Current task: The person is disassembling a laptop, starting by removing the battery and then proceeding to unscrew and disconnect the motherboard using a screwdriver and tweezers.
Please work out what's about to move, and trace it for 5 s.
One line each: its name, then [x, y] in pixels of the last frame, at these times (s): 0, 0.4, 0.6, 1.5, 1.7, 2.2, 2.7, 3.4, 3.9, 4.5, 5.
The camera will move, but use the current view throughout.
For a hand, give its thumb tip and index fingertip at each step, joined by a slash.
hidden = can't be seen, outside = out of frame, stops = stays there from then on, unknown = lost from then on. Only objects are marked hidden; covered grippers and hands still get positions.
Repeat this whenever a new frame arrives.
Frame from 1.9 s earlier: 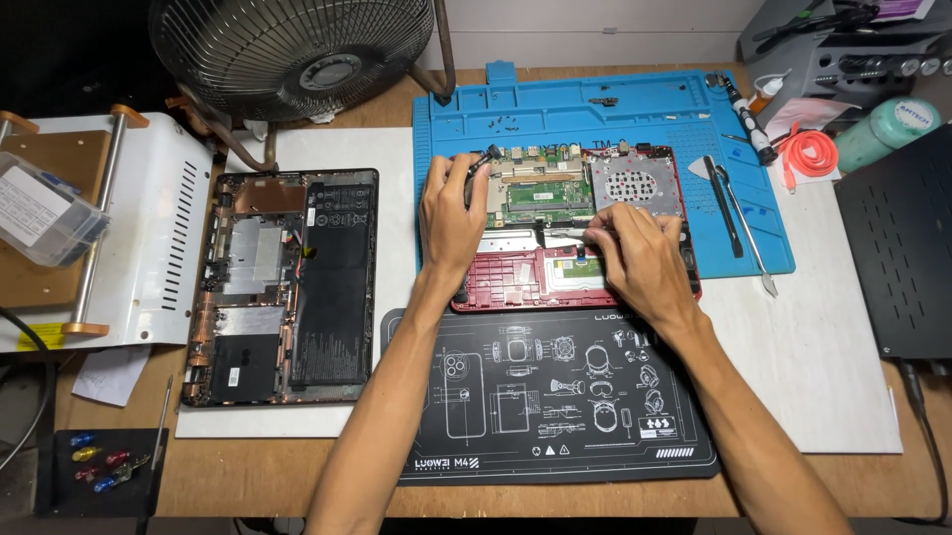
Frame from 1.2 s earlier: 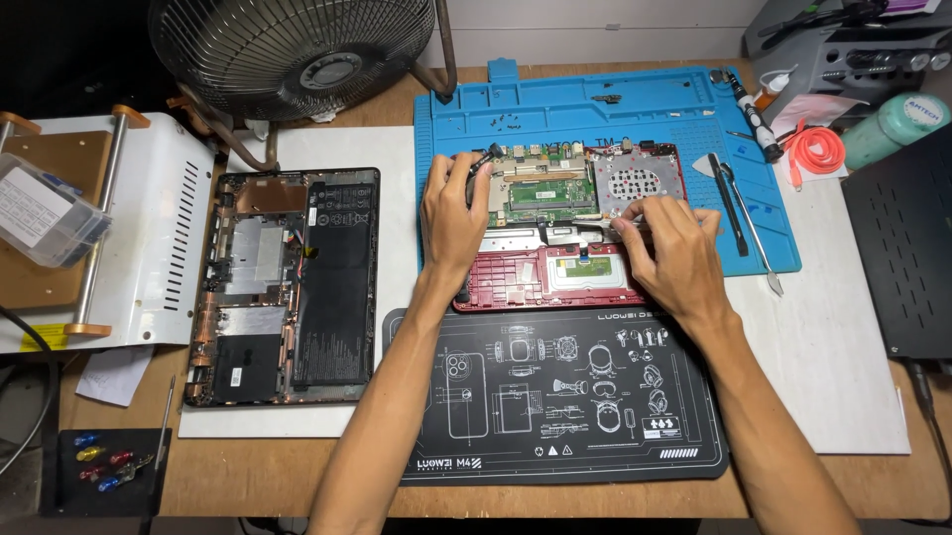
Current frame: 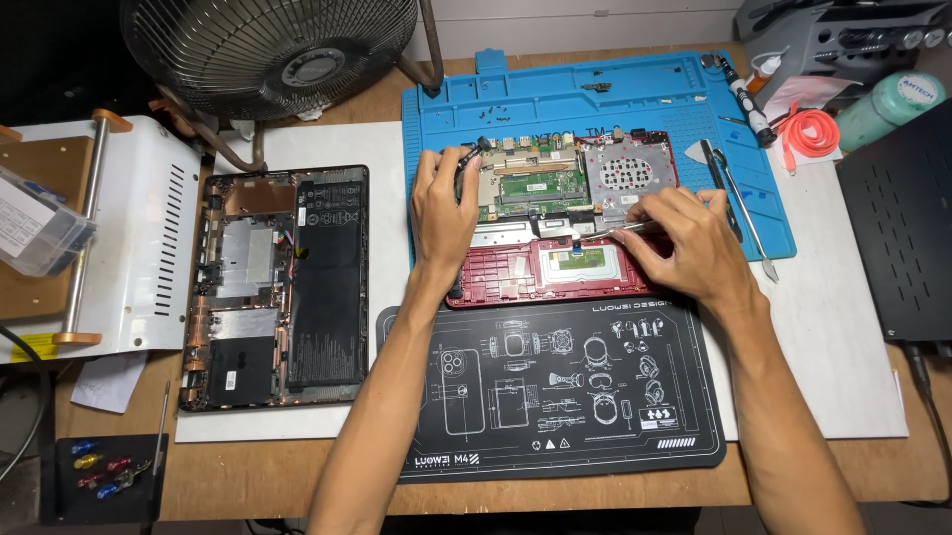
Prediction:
metal tweezers: [617, 230] [619, 233] [617, 232] [618, 233] [618, 233] [618, 233] [624, 222] [706, 172] [764, 175] [759, 173] [774, 170]
thin black flex cable with blue ends: [555, 238] [557, 238] [554, 241] [554, 240] [553, 243] [554, 237] [558, 224] [657, 133] [726, 133] [719, 131] [739, 133]
right hand: [620, 234]/[634, 225] [613, 236]/[629, 231] [612, 236]/[629, 231] [611, 235]/[628, 232] [611, 235]/[628, 232] [611, 234]/[628, 231] [618, 223]/[633, 223] [718, 168]/[724, 186] [767, 168]/[777, 188] [768, 168]/[776, 188] [783, 168]/[789, 180]

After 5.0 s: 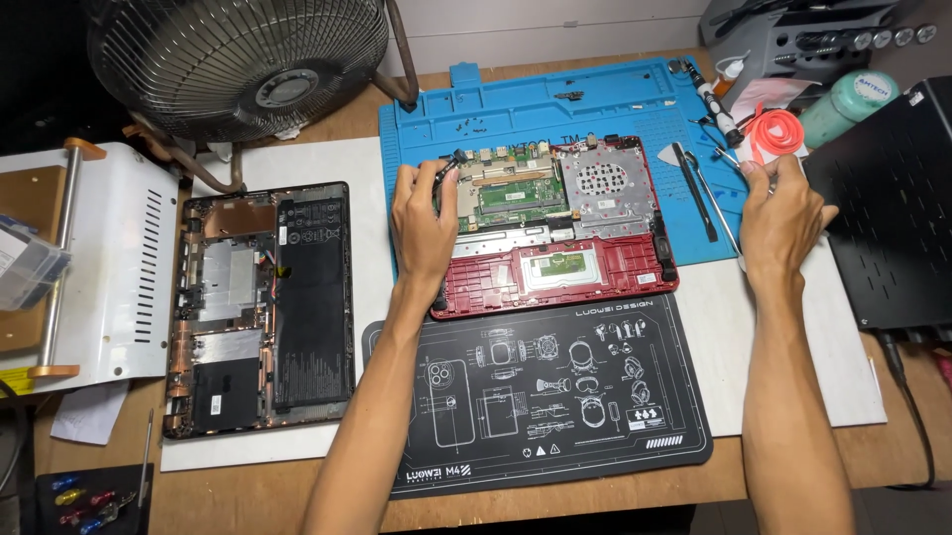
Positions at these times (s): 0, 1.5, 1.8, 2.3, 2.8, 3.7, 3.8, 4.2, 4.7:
metal tweezers: [745, 169] [648, 179] [640, 185] [671, 170] [572, 221] [576, 214] [576, 214] [573, 214] [574, 224]
right hand: [753, 167]/[760, 179] [635, 188]/[659, 188] [633, 191]/[649, 192] [672, 184]/[677, 173] [579, 235]/[576, 222] [586, 226]/[582, 218] [584, 227]/[582, 218] [583, 228]/[579, 217] [574, 232]/[563, 223]

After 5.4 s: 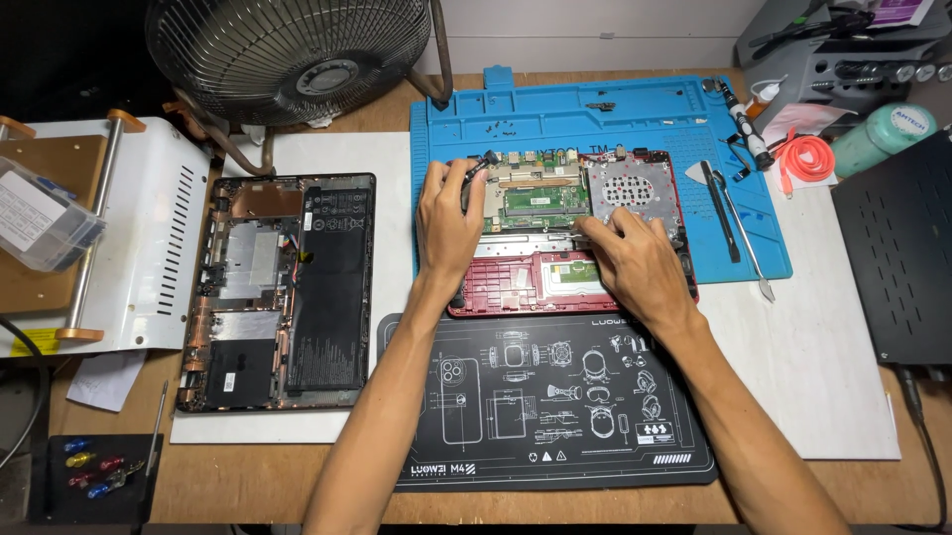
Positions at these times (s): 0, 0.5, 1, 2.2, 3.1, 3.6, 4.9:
right hand: [592, 238]/[581, 232] [593, 240]/[581, 229] [594, 239]/[585, 230] [592, 239]/[575, 229] [589, 238]/[574, 232] [591, 240]/[572, 230] [602, 237]/[606, 231]

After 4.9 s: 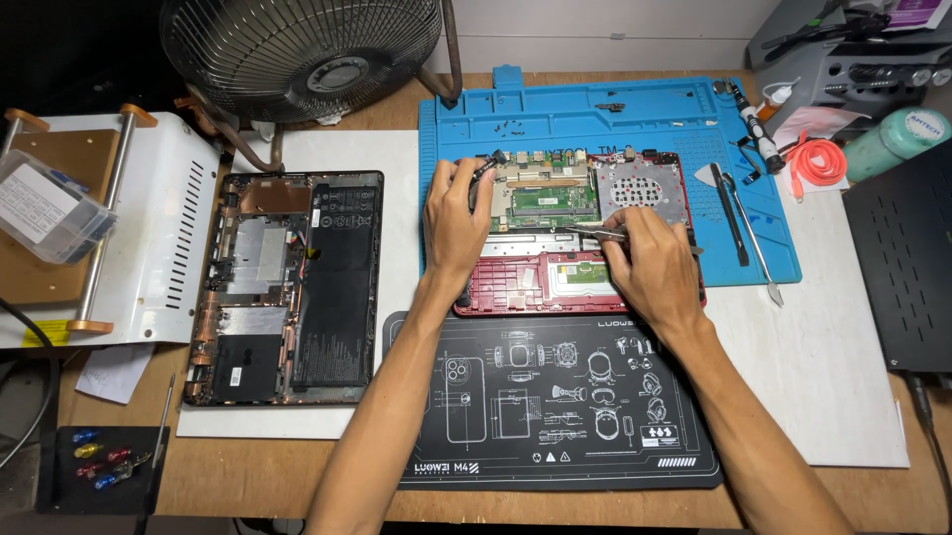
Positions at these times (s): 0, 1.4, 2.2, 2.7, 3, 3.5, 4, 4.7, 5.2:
metal tweezers: [602, 233] [638, 237] [624, 235] [620, 232] [652, 215] [713, 190] [706, 201] [700, 205] [713, 225]
right hand: [609, 238]/[614, 232] [630, 241]/[642, 233] [621, 236]/[633, 237] [623, 234]/[634, 235] [642, 214]/[658, 213] [710, 202]/[722, 183] [712, 207]/[717, 193] [700, 196]/[701, 205] [613, 234]/[612, 206]

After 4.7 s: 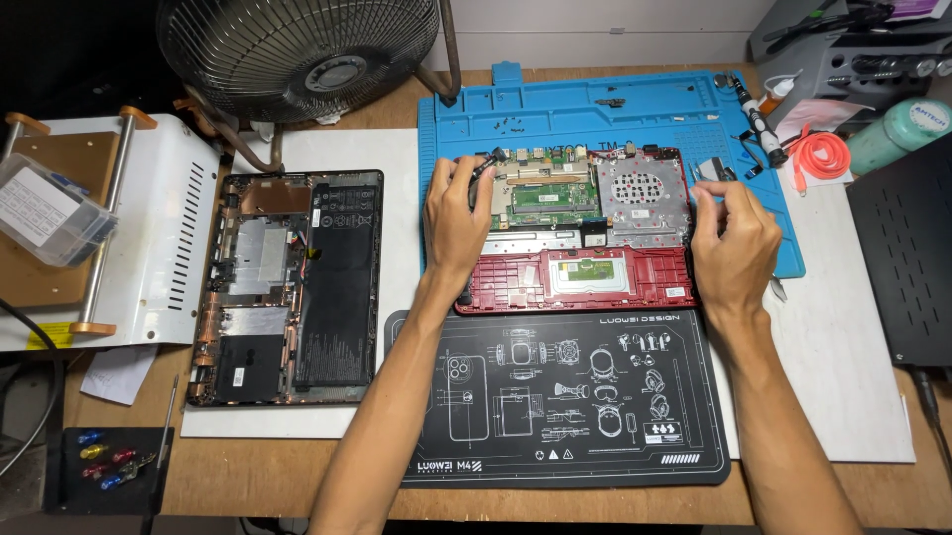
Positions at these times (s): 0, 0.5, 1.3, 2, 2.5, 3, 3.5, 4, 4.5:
metal tweezers: [702, 201] [717, 223] stops
right hand: [702, 192]/[703, 201] [614, 231]/[613, 202] [598, 245]/[595, 214] [596, 245]/[593, 222] [597, 246]/[595, 224] [596, 248]/[594, 233] [614, 240]/[615, 235] [610, 240]/[621, 243] [628, 184]/[629, 186]

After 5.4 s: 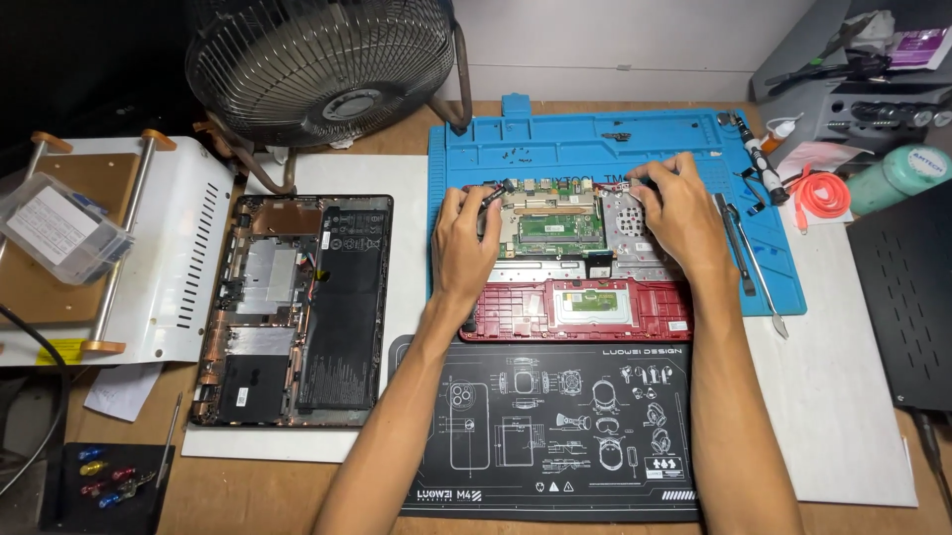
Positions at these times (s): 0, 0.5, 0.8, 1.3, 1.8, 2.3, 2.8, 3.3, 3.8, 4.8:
right hand: [637, 190]/[633, 178] [594, 220]/[619, 225] [607, 225]/[614, 225] [602, 220]/[613, 223] [605, 206]/[614, 212] [613, 204]/[622, 209] [615, 206]/[625, 212] [614, 205]/[626, 215] [615, 209]/[630, 220] [624, 206]/[642, 218]

